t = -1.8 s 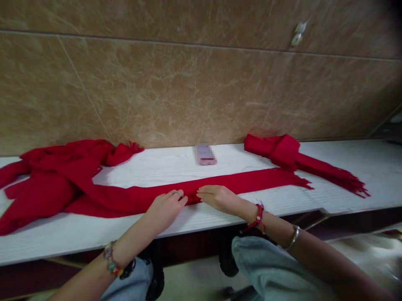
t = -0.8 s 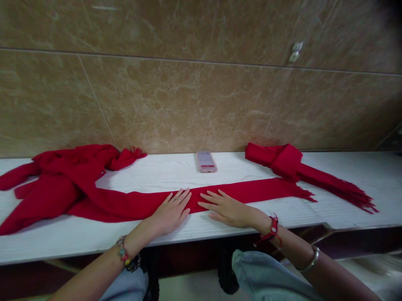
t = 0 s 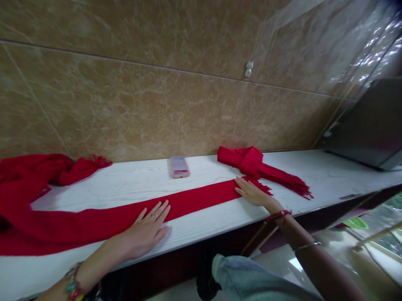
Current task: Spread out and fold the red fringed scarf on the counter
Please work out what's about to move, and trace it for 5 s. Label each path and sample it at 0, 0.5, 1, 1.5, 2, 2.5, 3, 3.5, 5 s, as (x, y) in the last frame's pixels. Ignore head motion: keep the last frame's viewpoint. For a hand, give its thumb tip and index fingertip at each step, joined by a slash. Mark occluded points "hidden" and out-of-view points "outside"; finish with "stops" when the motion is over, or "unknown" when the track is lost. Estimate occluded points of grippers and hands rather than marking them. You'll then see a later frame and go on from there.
red fringed scarf: (154, 210) (157, 208) (155, 208) (156, 211) (160, 208) (160, 206) (163, 205) (169, 187) (205, 186)
left hand: (168, 229)/(169, 209) (193, 212)/(191, 198) (177, 216)/(179, 201) (180, 195)/(180, 195) (184, 193)/(181, 194) (183, 191)/(183, 188) (185, 192)/(184, 190) (194, 167)/(196, 164) (197, 188)/(204, 188)
right hand: (240, 191)/(233, 187) (210, 202)/(205, 189) (231, 189)/(229, 178) (190, 213)/(188, 214) (190, 210)/(192, 212) (189, 208)/(188, 210) (188, 208)/(187, 211) (196, 188)/(188, 184) (247, 189)/(240, 187)

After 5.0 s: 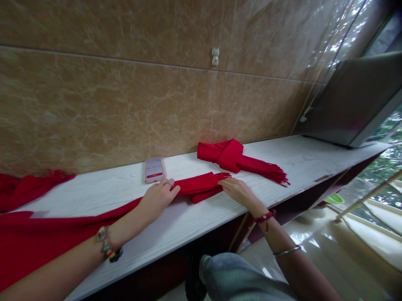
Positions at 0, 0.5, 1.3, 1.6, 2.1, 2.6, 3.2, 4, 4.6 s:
red fringed scarf: (179, 189) (181, 193) (178, 205) (170, 208) (172, 208) (173, 208) (171, 213) (151, 217) (129, 221)
left hand: (168, 193)/(177, 192) (166, 201)/(180, 199) (166, 226)/(184, 219) (192, 216)/(196, 205) (193, 207)/(202, 197) (192, 207)/(199, 198) (205, 202)/(205, 196) (142, 231)/(149, 207) (43, 236)/(53, 219)
right hand: (225, 186)/(218, 184) (225, 184)/(218, 181) (229, 185)/(219, 184) (224, 187)/(215, 186) (223, 186)/(216, 183) (226, 185)/(218, 183) (219, 178)/(211, 173) (192, 195)/(190, 182) (205, 192)/(201, 188)

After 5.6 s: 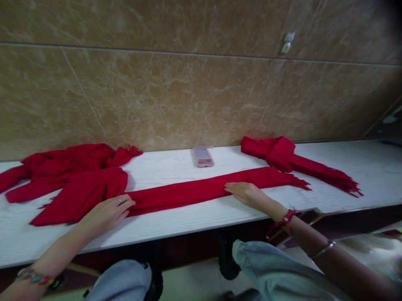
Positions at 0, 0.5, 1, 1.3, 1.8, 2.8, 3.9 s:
red fringed scarf: (182, 194) (180, 194) (181, 195) (177, 192) (176, 193) (174, 196) (171, 197)
left hand: (126, 208)/(134, 206) (120, 207)/(133, 209) (201, 193)/(200, 181) (200, 197)/(200, 184) (206, 197)/(200, 181) (174, 207)/(170, 192) (116, 179)/(114, 173)
right hand: (233, 192)/(224, 190) (238, 194)/(227, 192) (216, 195)/(212, 181) (236, 189)/(233, 177) (234, 183)/(229, 172) (190, 198)/(185, 186) (181, 195)/(176, 186)

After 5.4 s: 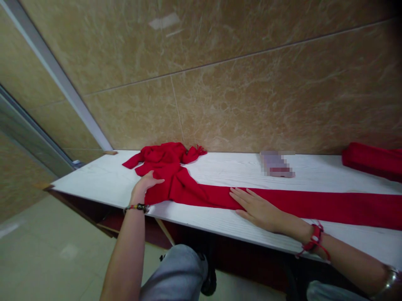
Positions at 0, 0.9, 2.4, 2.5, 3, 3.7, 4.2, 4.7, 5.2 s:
red fringed scarf: (223, 197) (225, 197) (261, 196) (261, 196) (261, 194) (254, 194) (260, 196) (264, 198) (267, 196)
right hand: (236, 212)/(229, 194) (236, 212)/(229, 194) (294, 211)/(287, 191) (312, 213)/(305, 193) (320, 202)/(313, 185) outside/(394, 183) (306, 215)/(299, 213) (303, 214)/(302, 217) (298, 210)/(298, 213)

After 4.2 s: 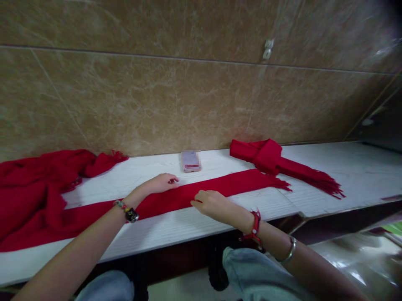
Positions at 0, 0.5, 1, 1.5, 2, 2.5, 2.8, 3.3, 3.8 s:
red fringed scarf: (170, 200) (174, 200) (176, 197) (180, 183) (223, 175) (221, 177) (222, 179) (223, 176) (224, 174)
left hand: (179, 186)/(179, 184) (188, 190)/(187, 188) (188, 188)/(188, 187) (199, 166)/(202, 164) (256, 147)/(258, 147) (257, 174)/(256, 167) (221, 187)/(228, 179) (212, 181)/(227, 177) (221, 178)/(228, 176)
right hand: (199, 206)/(196, 206) (197, 206)/(198, 208) (195, 203)/(196, 206) (208, 181)/(199, 176) (274, 162)/(261, 154) (271, 179)/(261, 176) (270, 179)/(259, 176) (271, 176)/(260, 174) (272, 175)/(261, 172)

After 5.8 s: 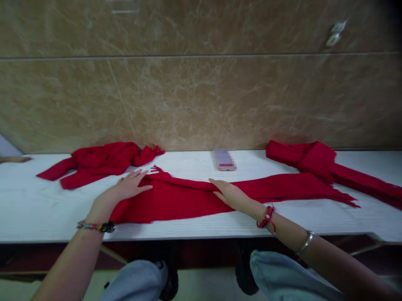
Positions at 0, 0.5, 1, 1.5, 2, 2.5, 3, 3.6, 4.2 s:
red fringed scarf: (207, 197) (204, 199) (200, 200) (197, 199) (201, 198) (201, 198) (204, 199) (206, 199) (213, 198)
left hand: (150, 187)/(147, 173) (134, 185)/(137, 184) (139, 191)/(144, 179) (87, 179)/(79, 167) (148, 185)/(154, 183) (156, 180)/(159, 181) (147, 209)/(152, 209) (149, 209)/(159, 203) (180, 205)/(189, 206)
right hand: (215, 193)/(208, 181) (215, 193)/(206, 183) (216, 192)/(209, 186) (217, 191)/(211, 186) (222, 192)/(215, 187) (229, 194)/(218, 188) (242, 199)/(231, 197) (261, 200)/(244, 196) (270, 200)/(254, 195)

